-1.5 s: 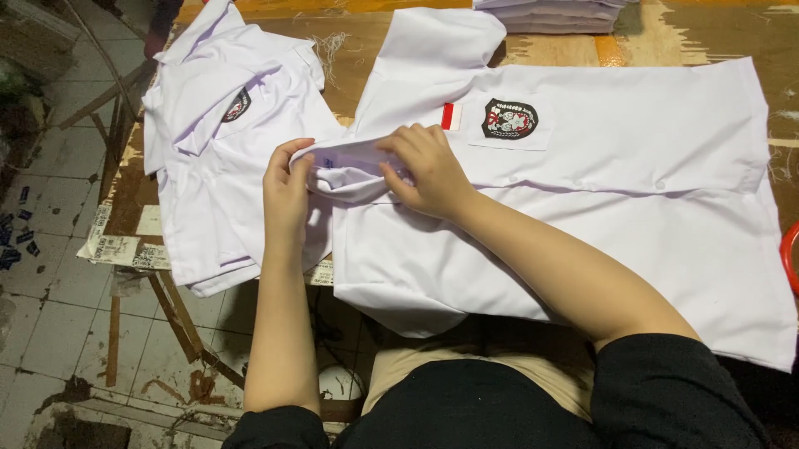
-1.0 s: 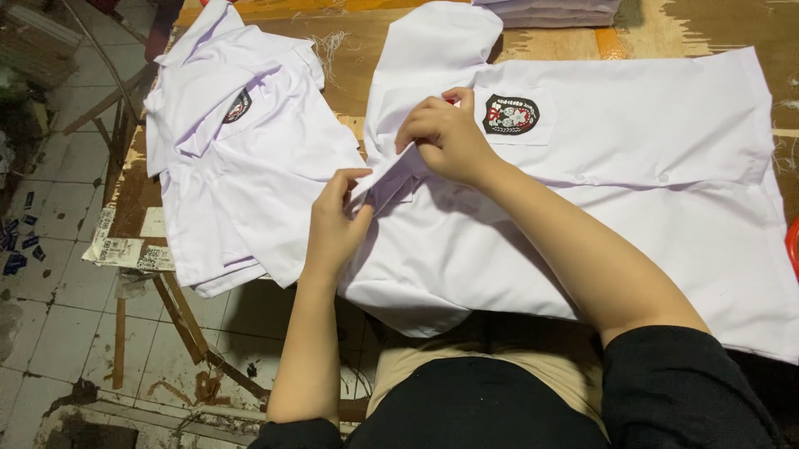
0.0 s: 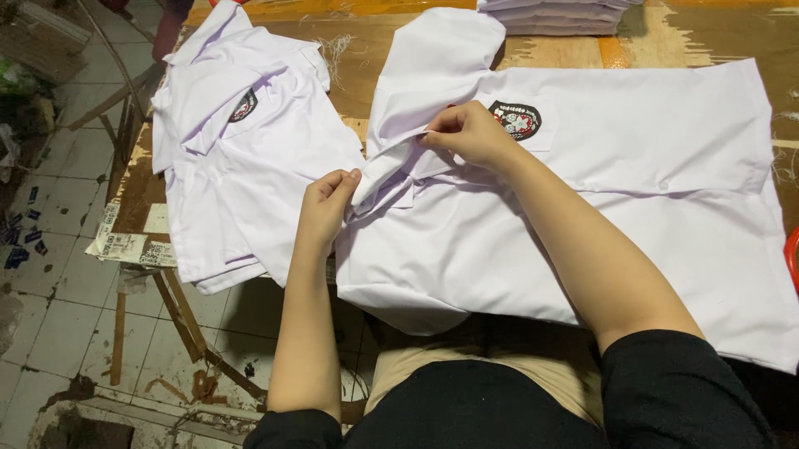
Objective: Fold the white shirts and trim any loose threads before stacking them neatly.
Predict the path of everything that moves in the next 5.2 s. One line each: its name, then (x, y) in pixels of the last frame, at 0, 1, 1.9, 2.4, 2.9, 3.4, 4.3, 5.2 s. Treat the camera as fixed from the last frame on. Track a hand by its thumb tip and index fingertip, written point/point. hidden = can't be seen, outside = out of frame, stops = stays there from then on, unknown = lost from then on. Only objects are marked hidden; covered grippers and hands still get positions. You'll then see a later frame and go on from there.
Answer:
left hand: (357, 175)/(362, 193) (333, 156)/(337, 153) (355, 141)/(360, 132) (369, 136)/(379, 126) (373, 149)/(376, 128) (368, 142)/(374, 137) (344, 153)/(342, 149) (342, 148)/(333, 152)
right hand: (428, 143)/(425, 143) (408, 141)/(405, 146) (407, 133)/(402, 135) (383, 162)/(411, 141) (393, 152)/(404, 146) (394, 144)/(405, 151) (389, 147)/(390, 141) (358, 208)/(376, 201)

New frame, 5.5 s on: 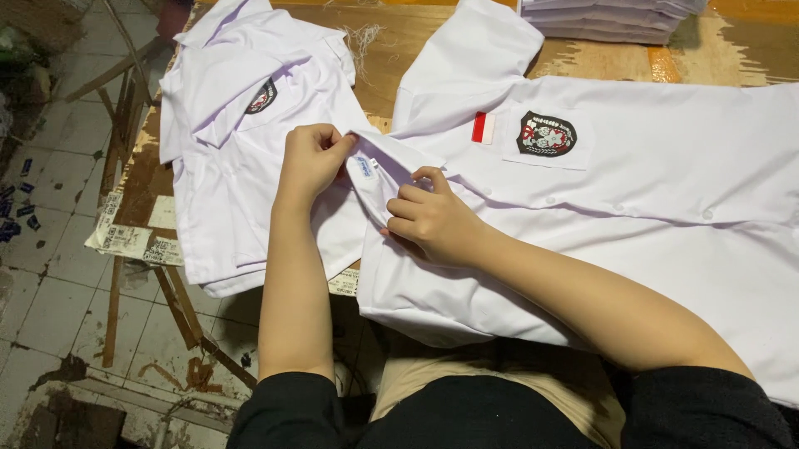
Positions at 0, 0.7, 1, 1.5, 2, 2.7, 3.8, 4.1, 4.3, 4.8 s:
white short-sleeved shirt with badge and flag patch: (581, 210) (578, 210) (579, 211) (578, 211) (579, 207) (576, 209) (569, 208) (571, 210) (564, 208) (553, 202)
left hand: (352, 141)/(345, 161) (364, 190)/(356, 204) (356, 175)/(353, 185) (350, 185)/(359, 164) (397, 196)/(398, 173) (386, 190)/(386, 198) (379, 186)/(366, 149) (368, 216)/(362, 193) (366, 219)/(356, 196) (345, 207)/(323, 207)
right hand: (385, 223)/(400, 228) (406, 213)/(409, 207) (405, 204)/(410, 205) (421, 180)/(406, 160) (422, 195)/(432, 205) (427, 178)/(430, 165) (393, 219)/(384, 176) (394, 179)/(385, 171) (359, 134)/(363, 130) (335, 117)/(362, 143)

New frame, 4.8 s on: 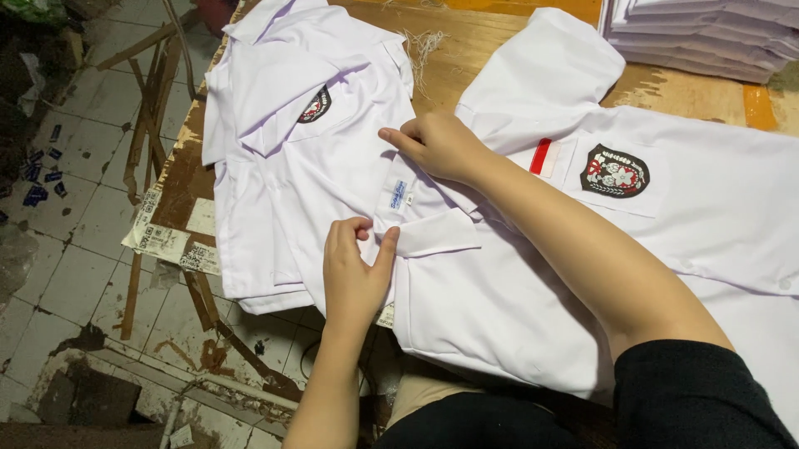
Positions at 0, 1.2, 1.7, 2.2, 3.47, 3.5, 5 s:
white short-sleeved shirt with badge and flag patch: (630, 256) (633, 255) (645, 269) (650, 272) (628, 255) (626, 253) (623, 245)
left hand: (395, 232)/(370, 229) (402, 239)/(390, 227) (432, 232)/(405, 190) (462, 199)/(446, 154) (459, 149)/(430, 158) (459, 150)/(430, 160) (429, 152)/(424, 152)
right hand: (390, 131)/(413, 159) (385, 131)/(413, 157) (445, 108)/(458, 123) (661, 267)/(664, 220) (529, 9)/(558, 14) (527, 6)/(555, 23) (571, 7)/(573, 3)

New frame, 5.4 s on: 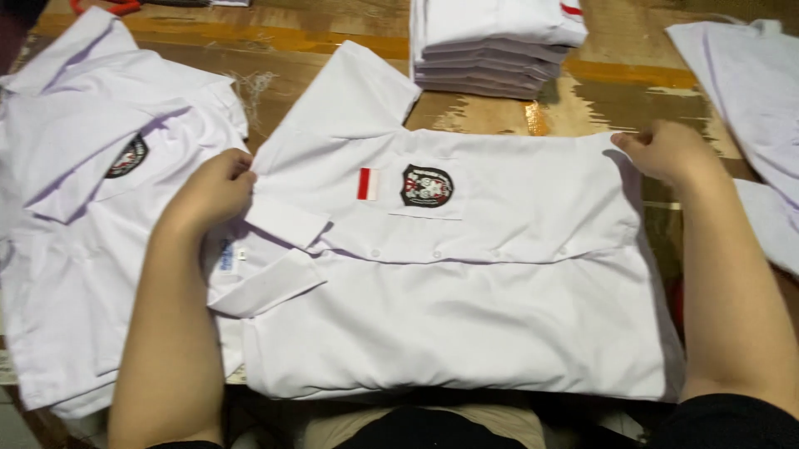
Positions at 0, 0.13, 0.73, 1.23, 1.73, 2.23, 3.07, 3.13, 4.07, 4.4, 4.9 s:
white short-sleeved shirt with badge and flag patch: (449, 259) (448, 259) (445, 253) (448, 249) (439, 250) (439, 248) (440, 265) (440, 266) (446, 262) (442, 275) (451, 285)
left hand: (254, 174)/(256, 172) (276, 159)/(248, 158) (271, 127)/(245, 132) (269, 135)/(246, 126) (386, 269)/(365, 212) (309, 274)/(287, 241) (259, 397)/(259, 440) (249, 404)/outside (242, 407)/(268, 371) (200, 434)/(223, 385) outside
right hand: (610, 135)/(632, 146) (618, 147)/(633, 185) (616, 166)/(606, 181) (635, 208)/(650, 218) (628, 256)/(632, 207) (644, 242)/(664, 208) (665, 359)/(679, 377) (670, 357)/(683, 376) (688, 373)/(699, 347) (722, 385)/(715, 372) (758, 378)/(766, 356)

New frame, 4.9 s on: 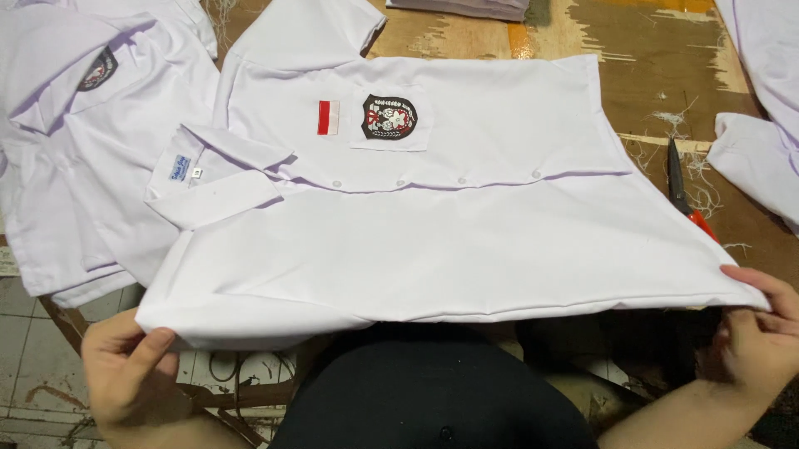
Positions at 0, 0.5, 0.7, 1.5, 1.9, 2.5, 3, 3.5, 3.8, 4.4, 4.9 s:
white short-sleeved shirt with badge and flag patch: (412, 191) (448, 180) (449, 139) (445, 158) (458, 148) (457, 123) (446, 157) (444, 163) (442, 170) (430, 165) (428, 150)
left hand: (169, 338)/(176, 329) (34, 120)/(54, 139) outside (214, 217)/(218, 217) (251, 152)/(235, 90) (219, 86)/(231, 102) (272, 280)/(277, 240) (180, 194)/(167, 162) (257, 47)/(231, 30) (265, 10)/outside (324, 133)/(311, 96)
right hand: (722, 297)/(735, 275) (792, 40)/outside (704, 9)/(711, 28) (638, 260)/(646, 289) (646, 233)/(647, 226) (702, 176)/(697, 159) (638, 252)/(639, 244) (696, 176)/(699, 186) (627, 69)/(642, 71) (620, 48)/(657, 16) (632, 187)/(658, 166)

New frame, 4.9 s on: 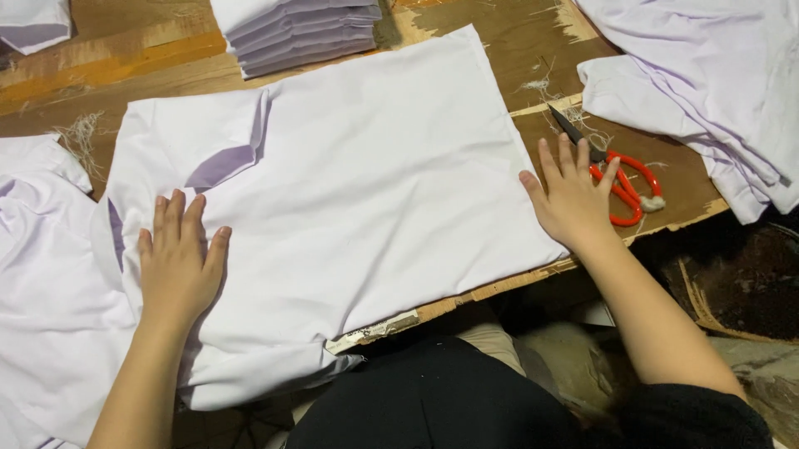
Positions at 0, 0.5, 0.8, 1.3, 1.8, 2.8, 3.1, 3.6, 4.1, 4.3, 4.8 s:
white short-sleeved shirt with badge and flag patch: (331, 206) (333, 205) (336, 203) (326, 202) (323, 195) (317, 219) (316, 217) (318, 218) (316, 220) (316, 218) (322, 216)
left hand: (222, 232)/(199, 200) (189, 314)/(148, 282) (162, 303)/(145, 307) (133, 307)/(139, 314) (131, 311)/(139, 313) (144, 355)/(126, 339) (149, 350)/(134, 333) stops
right hand: (521, 172)/(541, 142) (489, 174)/(524, 140) (361, 260)/(353, 217) (500, 213)/(524, 178) (541, 241)/(569, 210) (200, 340)/(173, 252) (197, 327)/(186, 315) (192, 243)/(189, 239) (214, 267)/(219, 266) (241, 291)/(242, 286) (255, 291)/(263, 286)

